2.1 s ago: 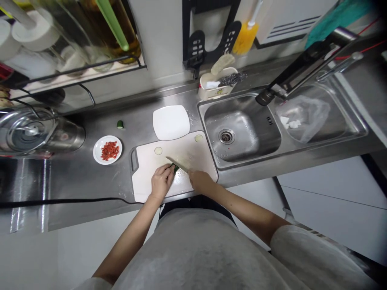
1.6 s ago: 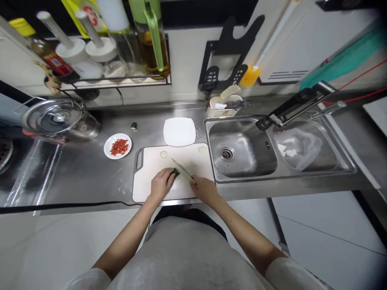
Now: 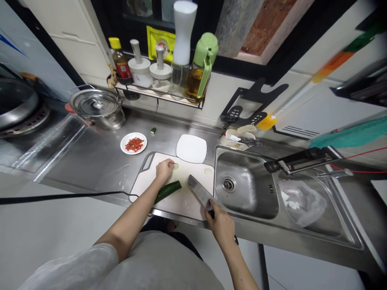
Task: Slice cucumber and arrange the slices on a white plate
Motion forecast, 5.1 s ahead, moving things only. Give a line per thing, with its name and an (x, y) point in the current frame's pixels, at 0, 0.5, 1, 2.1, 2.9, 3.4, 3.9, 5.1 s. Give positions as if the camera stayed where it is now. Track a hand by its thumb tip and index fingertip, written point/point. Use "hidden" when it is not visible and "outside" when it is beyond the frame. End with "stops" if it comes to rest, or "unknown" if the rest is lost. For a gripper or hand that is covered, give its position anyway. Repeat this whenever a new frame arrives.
kitchen knife: (202, 194) (202, 194) (200, 192) (185, 187) stops
long green cucumber: (169, 190) (169, 190) (169, 190) (174, 186) (174, 185) (175, 185) stops
left hand: (172, 165)/(174, 164) (171, 163)/(173, 162) (174, 166)/(174, 166) (176, 188)/(179, 184) stops
right hand: (208, 209)/(210, 200) (207, 209)/(209, 200) (206, 208)/(206, 201) (190, 204)/(189, 203) stops

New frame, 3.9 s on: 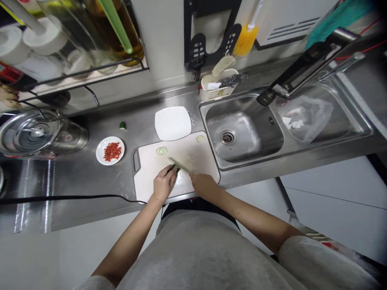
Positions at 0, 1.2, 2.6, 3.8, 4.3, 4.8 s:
kitchen knife: (183, 167) (182, 167) (194, 176) (199, 168) (198, 168) (195, 166)
long green cucumber: (174, 170) (173, 171) (162, 191) (162, 191) (162, 191) (166, 180)
thin cucumber slice: hidden hidden (183, 173) (165, 150) stops
left hand: (175, 173)/(177, 168) (174, 173)/(177, 167) (185, 180)/(184, 175) (163, 149)/(165, 147) (163, 148)/(164, 149) (169, 172)/(172, 167)
right hand: (194, 180)/(191, 178) (193, 179)/(192, 178) (203, 182)/(202, 178) (212, 178)/(210, 174) (210, 177)/(209, 174) (205, 176)/(206, 175)

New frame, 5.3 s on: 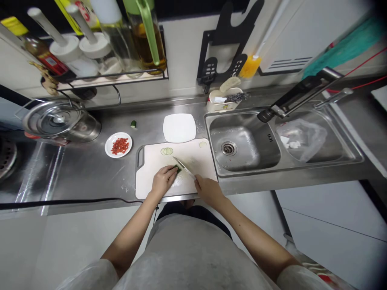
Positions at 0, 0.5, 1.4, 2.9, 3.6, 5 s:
kitchen knife: (186, 168) (184, 169) (182, 168) (185, 168) (185, 170) (194, 173)
long green cucumber: (175, 171) (175, 171) (175, 170) (176, 170) (175, 171) (169, 179)
left hand: (176, 172)/(178, 169) (175, 172)/(178, 168) (175, 172)/(178, 169) (176, 172)/(179, 168) (176, 173)/(179, 168) (181, 162)/(183, 161)

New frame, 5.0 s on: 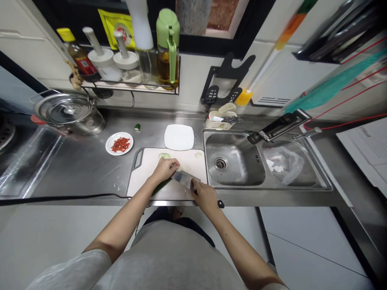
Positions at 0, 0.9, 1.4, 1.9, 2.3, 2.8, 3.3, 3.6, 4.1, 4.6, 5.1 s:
kitchen knife: (187, 180) (188, 179) (190, 179) (191, 175) (185, 175) (180, 177) (179, 177) (178, 176) stops
long green cucumber: (162, 184) (162, 184) (162, 184) (162, 184) (168, 176) stops
thin cucumber slice: (178, 167) (169, 159) stops
left hand: (177, 167)/(179, 167) (170, 159)/(171, 155) (168, 156)/(172, 151) (167, 161)/(168, 159) (168, 175)/(171, 172) stops
right hand: (192, 190)/(193, 179) (197, 191)/(197, 181) (197, 191)/(199, 182) (197, 186)/(197, 185) (193, 186)/(192, 188) (187, 188)/(187, 189) (188, 192)/(187, 191) (187, 191)/(186, 190) (187, 189)/(184, 188) stops

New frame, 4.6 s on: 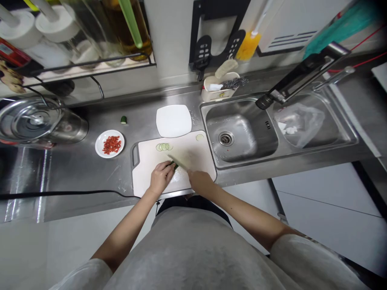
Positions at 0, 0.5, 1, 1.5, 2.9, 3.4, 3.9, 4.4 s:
kitchen knife: (181, 164) (181, 164) (180, 165) (184, 163) (191, 168) (192, 167) (194, 162) (186, 168)
thin cucumber slice: hidden hidden hidden (178, 158) (172, 147) stops
left hand: (173, 169)/(176, 165) (173, 169)/(176, 165) (173, 170)/(175, 165) (166, 164)/(167, 162) (168, 146)/(170, 144) (167, 144)/(168, 145) (169, 168)/(171, 163) (171, 169)/(174, 165)
right hand: (192, 178)/(190, 176) (193, 178)/(190, 176) (191, 176)/(191, 175) (195, 174)/(194, 169) (206, 180)/(202, 169) (206, 178)/(203, 169) (205, 174)/(203, 171) (196, 178)/(197, 179)

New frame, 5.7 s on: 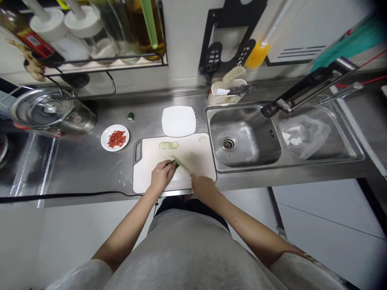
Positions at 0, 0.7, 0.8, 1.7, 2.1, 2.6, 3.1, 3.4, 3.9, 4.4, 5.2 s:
kitchen knife: (184, 166) (182, 164) (183, 164) (185, 166) (183, 166) (185, 164) (191, 171) (195, 170) (199, 168) (200, 163) (184, 168)
thin cucumber slice: hidden hidden hidden hidden hidden (179, 159) (182, 164) (182, 154) (178, 145) stops
left hand: (174, 167)/(176, 164) (174, 167)/(176, 165) (174, 167)/(176, 165) (174, 166)/(177, 163) (174, 167)/(176, 163) (166, 159)/(167, 155) (180, 163)/(181, 161) (178, 153)/(181, 152) (176, 144)/(178, 143) (171, 149)/(172, 149) (174, 168)/(177, 164)
right hand: (195, 181)/(193, 180) (194, 179)/(192, 178) (194, 179)/(192, 178) (194, 178)/(193, 178) (193, 177)/(192, 177) (198, 178)/(198, 168) (201, 183)/(201, 170) (206, 183)/(206, 170) (212, 183)/(211, 172) (209, 177)/(208, 173) (194, 179)/(193, 179)

